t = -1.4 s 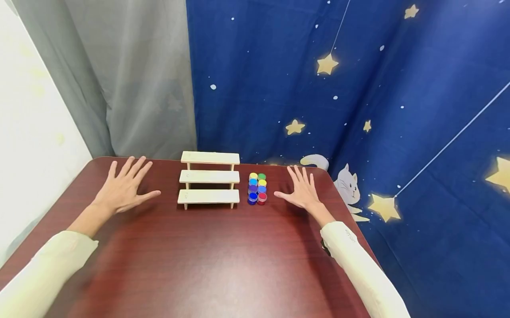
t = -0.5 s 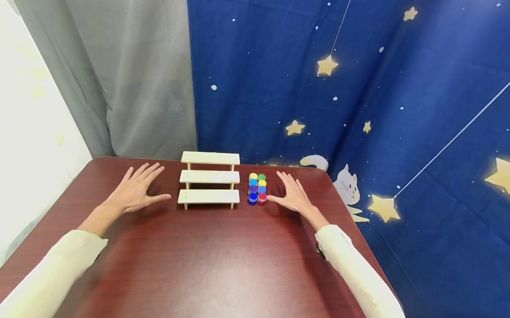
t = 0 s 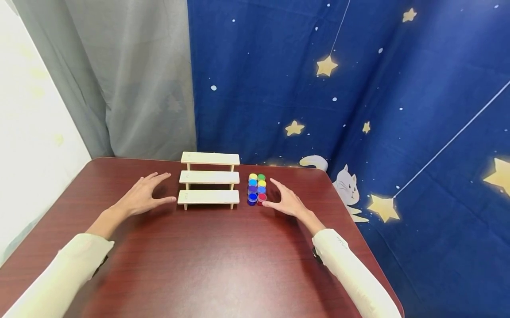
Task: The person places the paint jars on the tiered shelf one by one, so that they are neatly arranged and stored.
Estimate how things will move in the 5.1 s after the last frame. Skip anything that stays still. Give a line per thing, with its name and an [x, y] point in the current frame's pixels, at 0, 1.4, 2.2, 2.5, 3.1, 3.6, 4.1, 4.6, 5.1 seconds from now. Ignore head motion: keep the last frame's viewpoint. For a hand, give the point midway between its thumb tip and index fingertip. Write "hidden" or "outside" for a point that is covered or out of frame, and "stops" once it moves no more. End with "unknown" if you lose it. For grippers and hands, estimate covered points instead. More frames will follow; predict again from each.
red paint jar: [262, 199] [262, 198] [262, 200] [262, 201] [263, 197] [258, 191] [243, 185] [226, 184] [212, 182]
left hand: [167, 187] [181, 194] stops
right hand: [263, 191] [258, 200] [256, 201] [256, 201] [256, 197] [252, 190] [237, 184] [220, 184] [205, 182]

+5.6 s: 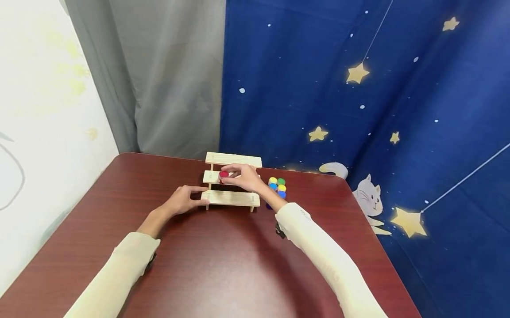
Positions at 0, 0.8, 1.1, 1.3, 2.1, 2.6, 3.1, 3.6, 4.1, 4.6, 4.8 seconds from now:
red paint jar: [224, 177] [217, 155] stops
right hand: [217, 176] [210, 154] [210, 152] [210, 152] [217, 153] [227, 156] [243, 162] [260, 173] [267, 181] [271, 191] [271, 195]

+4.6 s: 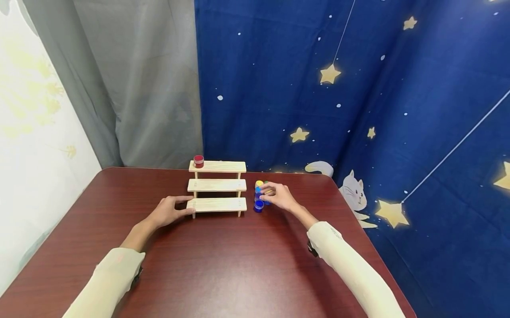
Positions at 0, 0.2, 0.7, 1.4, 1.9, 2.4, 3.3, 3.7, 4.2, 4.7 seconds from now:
dark blue paint jar: [259, 206] [259, 206] [259, 205] [257, 208] [255, 209] [257, 206] [249, 189] [243, 183] [230, 171] [220, 165]
right hand: [256, 193] [256, 197] [256, 203] [253, 208] [251, 209] [252, 206] [244, 188] [239, 183] [226, 171] [216, 164]

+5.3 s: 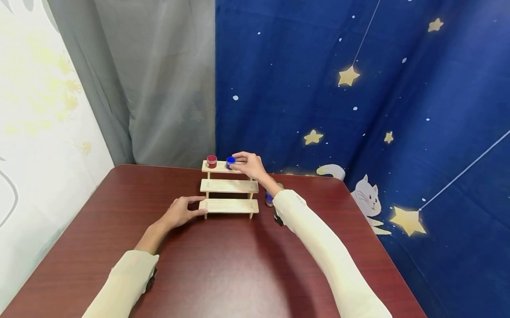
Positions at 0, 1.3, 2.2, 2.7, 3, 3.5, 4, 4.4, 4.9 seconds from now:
right hand: [226, 162] [230, 161] [247, 171] [258, 177] [264, 180] [273, 187] [279, 193] [278, 197] [277, 199]

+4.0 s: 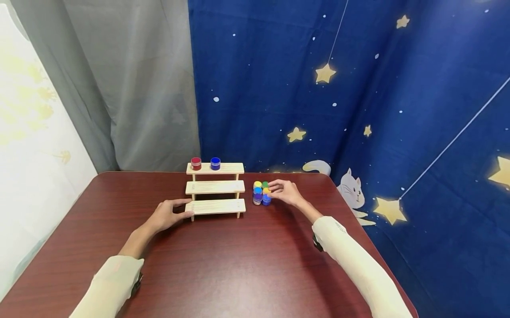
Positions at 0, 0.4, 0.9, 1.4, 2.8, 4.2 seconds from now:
medium blue paint jar: [267, 200] [267, 200] [266, 201] [266, 203] [268, 195] [247, 172]
right hand: [264, 191] [264, 195] [264, 197] [263, 200] [264, 194] [242, 172]

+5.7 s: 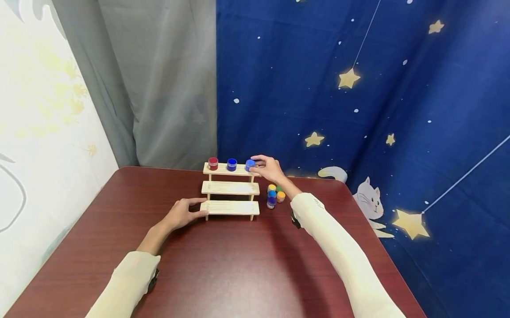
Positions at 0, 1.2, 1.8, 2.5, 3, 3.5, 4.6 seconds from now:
right hand: [246, 164] [262, 182] [269, 191] [269, 199] [268, 201] [265, 207] [269, 194]

